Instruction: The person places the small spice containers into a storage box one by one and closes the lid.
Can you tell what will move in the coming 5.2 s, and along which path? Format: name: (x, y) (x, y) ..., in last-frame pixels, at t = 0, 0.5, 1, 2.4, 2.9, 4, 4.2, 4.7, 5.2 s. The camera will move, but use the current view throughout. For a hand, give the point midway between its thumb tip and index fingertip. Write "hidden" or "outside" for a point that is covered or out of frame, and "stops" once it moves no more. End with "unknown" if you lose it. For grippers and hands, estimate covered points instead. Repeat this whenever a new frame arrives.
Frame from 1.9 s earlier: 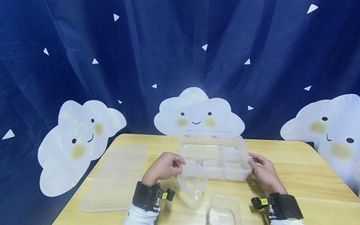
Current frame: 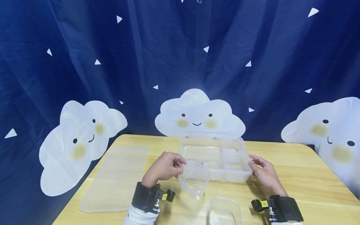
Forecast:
small clear plastic spice container: (194, 179) (194, 178) (194, 177) (195, 174) (194, 172) (192, 163) (192, 162) (191, 159) (191, 158)
left hand: (181, 168) (181, 167) (181, 167) (180, 165) (180, 164) (177, 157) (177, 156) (176, 153) (176, 153)

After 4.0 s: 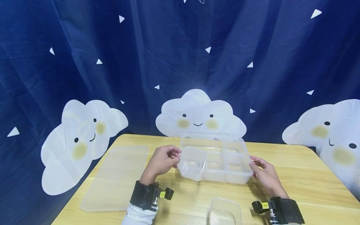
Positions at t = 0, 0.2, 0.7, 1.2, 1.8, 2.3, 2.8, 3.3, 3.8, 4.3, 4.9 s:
small clear plastic spice container: (192, 163) (192, 162) (191, 159) (191, 159) (192, 155) (192, 153) (193, 150) (193, 150) (193, 147) (192, 145) (192, 144)
left hand: (178, 157) (178, 156) (177, 154) (177, 153) (178, 149) (178, 147) (180, 144) (180, 143) (180, 141) (179, 139) (180, 137)

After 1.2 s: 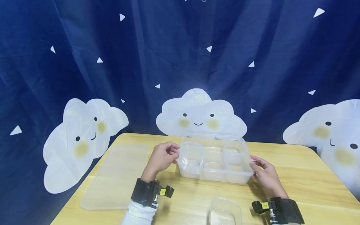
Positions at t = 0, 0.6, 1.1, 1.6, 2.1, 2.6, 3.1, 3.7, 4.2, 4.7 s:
small clear plastic spice container: (192, 158) (192, 154) (192, 153) (193, 150) (193, 149) (193, 146) (193, 144) (193, 143) (191, 140) (191, 139)
left hand: (178, 152) (179, 149) (179, 146) (180, 144) (181, 143) (180, 140) (180, 139) (181, 137) stops

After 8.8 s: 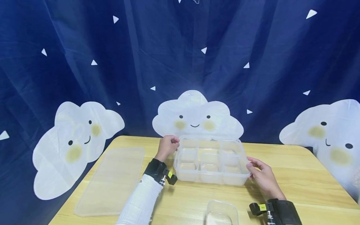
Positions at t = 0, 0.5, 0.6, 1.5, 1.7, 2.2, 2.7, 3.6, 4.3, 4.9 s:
small clear plastic spice container: (222, 216) (222, 216) (222, 216) (222, 216) (222, 216) (222, 216) (222, 216) (217, 217) (212, 215) (208, 209)
left hand: (178, 144) (179, 144) (179, 144) (181, 157) (180, 161) stops
right hand: (247, 161) (247, 161) (247, 161) (248, 164) (249, 162) (239, 166) (225, 182) (217, 207) (216, 205) (213, 196)

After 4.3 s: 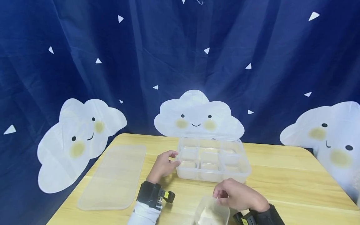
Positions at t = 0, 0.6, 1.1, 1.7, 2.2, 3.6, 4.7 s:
small clear plastic spice container: (212, 213) (208, 207) (208, 200) (209, 196) (209, 194) hidden (213, 181)
right hand: (216, 202) (213, 194) (215, 186) (217, 184) (218, 182) unknown

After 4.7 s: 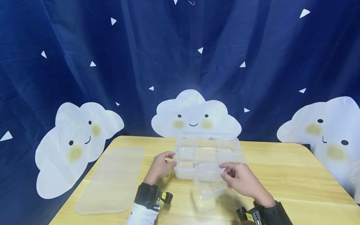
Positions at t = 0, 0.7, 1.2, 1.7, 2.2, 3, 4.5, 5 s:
small clear plastic spice container: (211, 181) (213, 178) (211, 176) (210, 171) (211, 166) (212, 159) (212, 150) (212, 148)
right hand: (219, 171) (222, 169) (220, 167) (220, 163) (221, 159) (223, 152) (224, 142) (224, 140)

